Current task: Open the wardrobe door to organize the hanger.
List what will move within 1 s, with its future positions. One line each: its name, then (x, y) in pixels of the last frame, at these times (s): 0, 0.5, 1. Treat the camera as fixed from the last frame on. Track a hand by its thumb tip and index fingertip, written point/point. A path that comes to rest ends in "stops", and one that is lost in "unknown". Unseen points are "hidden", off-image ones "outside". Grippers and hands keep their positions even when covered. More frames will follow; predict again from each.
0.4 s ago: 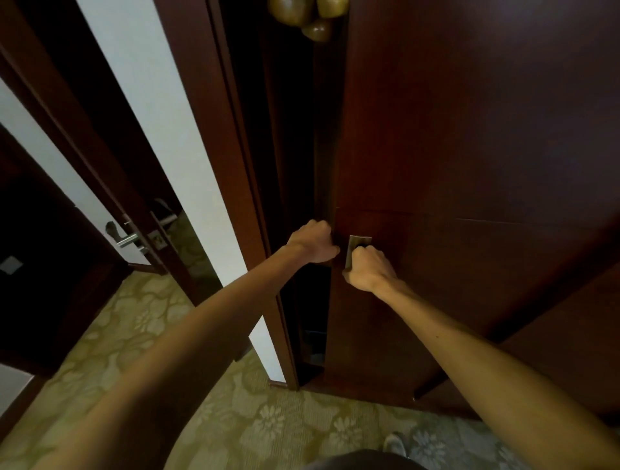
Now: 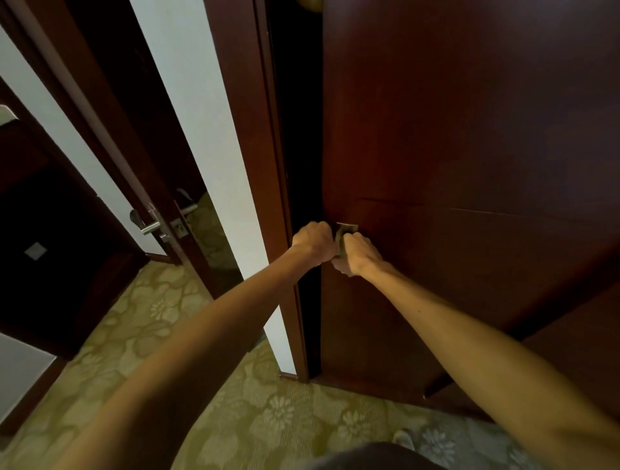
dark wooden sliding wardrobe door: (448, 198) (428, 198) (432, 201)
right hand: (338, 254)/(342, 254) (320, 254)/(324, 261) (330, 261)/(335, 261)

